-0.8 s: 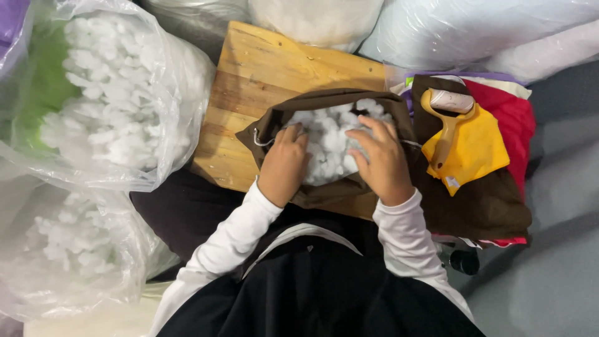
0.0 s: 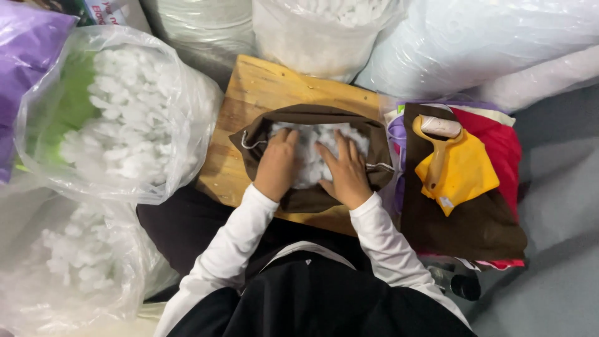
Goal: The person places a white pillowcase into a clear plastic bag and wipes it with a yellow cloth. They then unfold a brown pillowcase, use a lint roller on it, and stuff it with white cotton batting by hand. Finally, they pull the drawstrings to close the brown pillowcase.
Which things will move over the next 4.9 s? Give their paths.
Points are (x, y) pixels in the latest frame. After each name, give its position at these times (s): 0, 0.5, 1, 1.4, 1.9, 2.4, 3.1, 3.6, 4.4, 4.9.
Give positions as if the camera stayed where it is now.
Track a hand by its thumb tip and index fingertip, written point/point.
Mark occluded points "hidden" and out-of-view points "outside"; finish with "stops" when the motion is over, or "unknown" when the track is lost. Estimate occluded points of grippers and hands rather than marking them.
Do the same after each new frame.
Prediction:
brown drawstring pillowcase: (316, 157) (315, 155) (316, 152) (320, 154) (319, 149) (324, 145) (332, 137) stops
mass of white cotton stuffing: (314, 152) (322, 157) (322, 141) (321, 154) (325, 151) (325, 147) (313, 128) stops
handful of white cotton batting: hidden hidden hidden hidden hidden hidden (138, 113) (132, 104) (208, 106) (347, 137)
left hand: (294, 150)/(298, 137) (311, 159)/(312, 140) (300, 137)/(303, 136) (297, 166)/(298, 171) (303, 142)/(300, 135) (308, 158)/(311, 141) (145, 153)/(125, 109) (159, 137)/(113, 88) (248, 192)/(139, 86) (356, 153)/(347, 138)
right hand: (323, 182)/(318, 145) (334, 146)/(327, 135) (324, 161)/(321, 142) (329, 157)/(334, 143) (336, 175)/(340, 139) (332, 148)/(338, 126) (161, 131)/(143, 97) (146, 123)/(140, 110) (235, 134)/(245, 95) (340, 150)/(348, 145)

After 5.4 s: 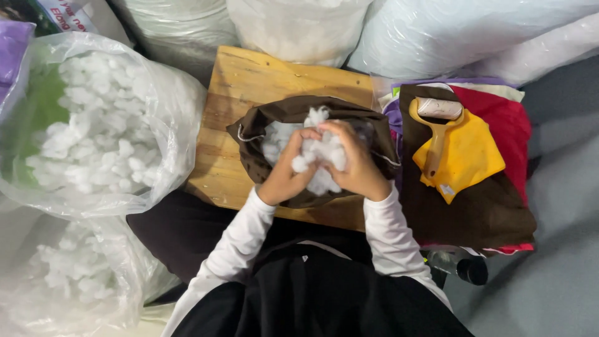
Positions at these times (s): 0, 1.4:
handful of white cotton batting: (320, 152) (290, 150)
left hand: (317, 159)/(319, 137) (277, 152)/(275, 129)
right hand: (323, 162)/(319, 127) (336, 152)/(338, 121)

